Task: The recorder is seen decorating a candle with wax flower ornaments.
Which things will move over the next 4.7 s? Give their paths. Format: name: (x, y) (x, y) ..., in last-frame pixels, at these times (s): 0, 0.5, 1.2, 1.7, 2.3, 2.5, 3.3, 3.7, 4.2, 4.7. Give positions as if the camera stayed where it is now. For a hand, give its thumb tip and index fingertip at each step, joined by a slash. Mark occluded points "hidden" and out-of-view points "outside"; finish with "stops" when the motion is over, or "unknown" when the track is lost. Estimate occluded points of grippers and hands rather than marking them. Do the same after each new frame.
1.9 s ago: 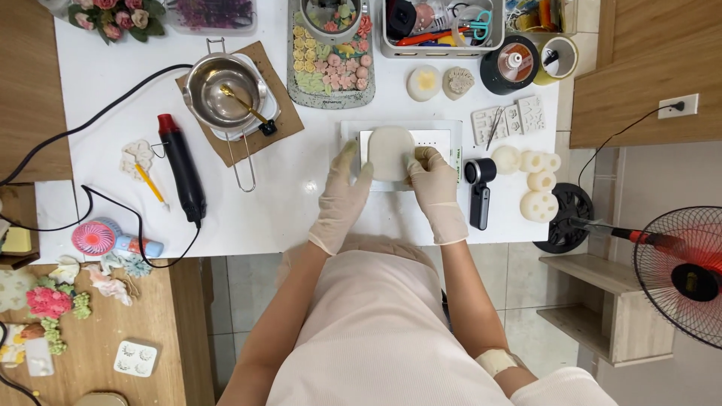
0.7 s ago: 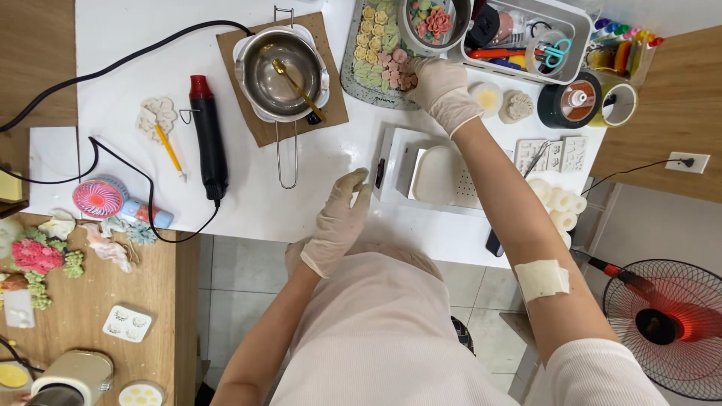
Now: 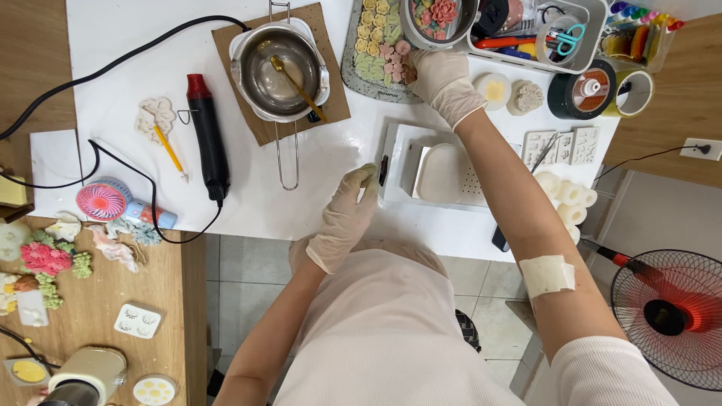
pink wax flower: hidden (446, 87) (444, 163) stops
left hand: (374, 184)/(372, 170) (376, 188)/(375, 173) (379, 202)/(378, 188) (380, 206)/(378, 190) (379, 206)/(377, 192) (379, 206)/(377, 191) (377, 203)/(376, 187) (370, 193)/(367, 181) (376, 187)/(374, 172) (377, 187)/(375, 173)
right hand: (413, 82)/(420, 63) (443, 86)/(455, 83) (449, 168)/(452, 161) (441, 169)/(454, 163) (439, 168)/(457, 166) (440, 169)/(455, 164) (433, 99)/(435, 82) (399, 73)/(408, 58) (399, 70)/(398, 47) (397, 78)/(399, 58)

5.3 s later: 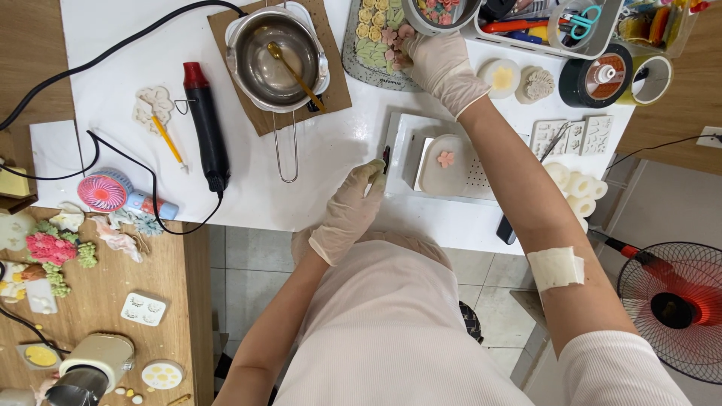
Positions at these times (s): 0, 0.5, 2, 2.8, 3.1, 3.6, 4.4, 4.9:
steel melting pot with wire handle: (276, 60) (276, 60) (276, 60) (276, 60) (276, 60) (276, 60) (276, 60) (275, 43)
left hand: (381, 181)/(378, 167) (382, 180)/(379, 166) (389, 187)/(387, 173) (390, 205)/(387, 185) (391, 207)/(388, 189) (312, 176)/(320, 159) (256, 155)/(250, 139) (271, 125)/(311, 125)
right hand: (402, 63)/(409, 35) (402, 64)/(409, 39) (466, 166)/(477, 161) (465, 161)/(480, 158) (464, 163)/(475, 152) (488, 160)/(505, 140) (477, 161)/(482, 144) (534, 144)/(542, 136)

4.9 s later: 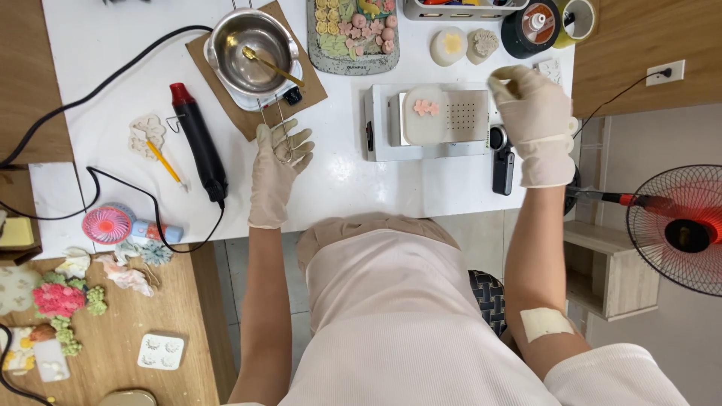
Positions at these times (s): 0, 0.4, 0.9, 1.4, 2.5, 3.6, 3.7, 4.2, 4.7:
steel melting pot with wire handle: (250, 53) (256, 57) (346, 86) (433, 102) (403, 98) (297, 89) (299, 89) (302, 90) (306, 90)
small gold spoon: (273, 67) (273, 67) (357, 105) (484, 94) (479, 92) (473, 98) (473, 98) (475, 99) (477, 103)
left hand: (259, 126)/(295, 125) (255, 119)/(291, 143) (349, 176)/(360, 197) (416, 190)/(415, 206) (400, 180)/(399, 197) (320, 161)/(335, 185) (321, 161)/(337, 184) (323, 160)/(338, 184) (327, 160)/(341, 184)
right hand: (491, 83)/(495, 76) (492, 121)/(500, 105) (374, 170)/(394, 107) (540, 97)/(520, 96) (539, 74)/(517, 81) (520, 79)/(498, 90) (519, 79)/(499, 89) (516, 83)/(499, 92) (511, 91)/(497, 98)

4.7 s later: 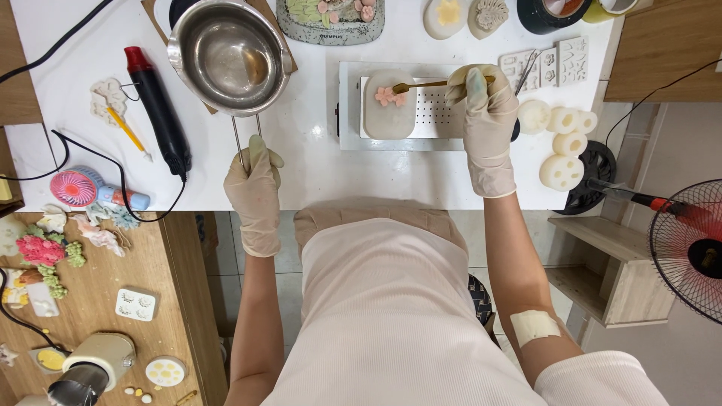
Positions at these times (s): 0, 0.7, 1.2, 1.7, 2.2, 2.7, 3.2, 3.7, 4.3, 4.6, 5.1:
steel melting pot with wire handle: (231, 58) (263, 59) (336, 62) (334, 62) (261, 57) (266, 57) (266, 58) (269, 57) (301, 56) (283, 53) (201, 31)
small gold spoon: (442, 83) (429, 70) (398, 66) (411, 71) (448, 87) (447, 87) (447, 89) (447, 89) (342, 77) (304, 87) (227, 44)
left hand: (258, 139)/(276, 166) (284, 146)/(298, 168) (333, 160)/(332, 181) (331, 160)/(333, 179) (284, 142)/(294, 166) (287, 143)/(298, 165) (287, 142)/(299, 166) (289, 143)/(298, 165) (310, 145)/(320, 167) (298, 142)/(311, 161) (231, 106)/(254, 128)
right hand: (472, 72)/(459, 81) (488, 53)/(461, 61) (433, 56)/(416, 61) (463, 48)/(438, 62) (499, 73)/(477, 81) (492, 76)/(472, 81) (484, 82)/(467, 87) (481, 82)/(464, 86) (389, 86)/(374, 86) (326, 105)/(319, 88) (398, 132)/(404, 107)

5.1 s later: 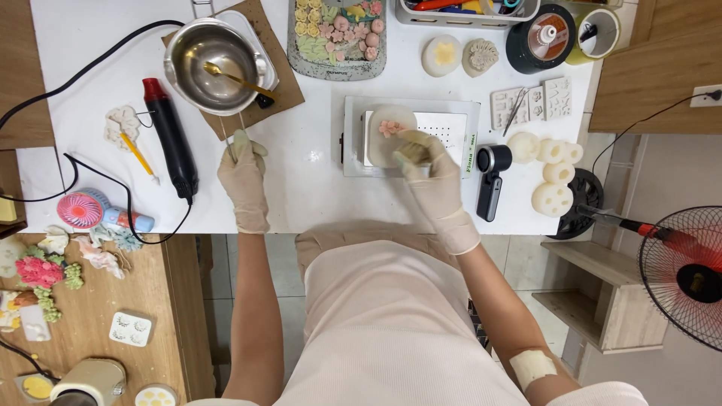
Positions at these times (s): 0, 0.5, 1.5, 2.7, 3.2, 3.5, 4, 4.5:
left hand: (240, 134)/(260, 154) (228, 122)/(255, 140) (381, 142)/(384, 119) (383, 137)/(378, 123) (384, 137)/(382, 122) stops
right hand: (396, 159)/(401, 137) (405, 144)/(419, 120) (397, 141)/(407, 124) (396, 137)/(408, 127) (396, 137)/(406, 127) (398, 138)/(406, 126) (399, 138)/(404, 122) (399, 138)/(401, 121)

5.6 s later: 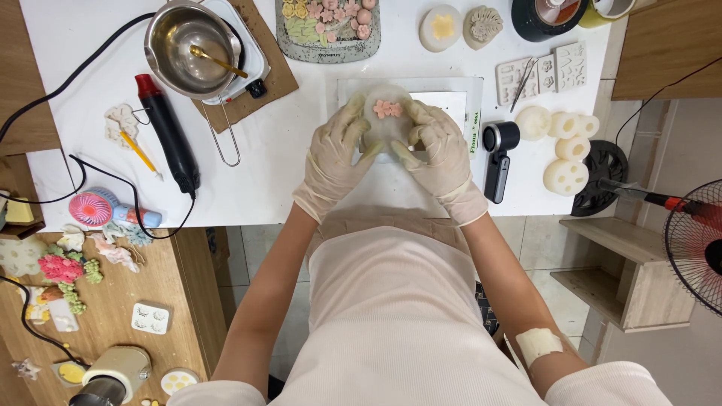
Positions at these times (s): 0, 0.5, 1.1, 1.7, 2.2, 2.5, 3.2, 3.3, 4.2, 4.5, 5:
pink wax flower: (381, 108) (381, 108) (381, 108) (382, 106) (375, 118) (378, 125) (384, 129) stops
left hand: (379, 145)/(365, 127) (382, 153)/(371, 144) (384, 156)/(369, 135) (367, 92)/(378, 77) (362, 127)/(359, 97) (355, 137)/(358, 111) (372, 162)/(362, 129) (368, 166)/(361, 136) (324, 120)/(311, 92) stops
right hand: (394, 142)/(418, 142) (393, 145)/(413, 146) (394, 141)/(413, 141) (395, 153)/(422, 116) (416, 140)/(436, 111) (423, 153)/(436, 132) (440, 108)/(439, 94) (440, 99)/(439, 85) (346, 54)/(362, 27) (345, 49)/(350, 25) (352, 33)/(356, 22)

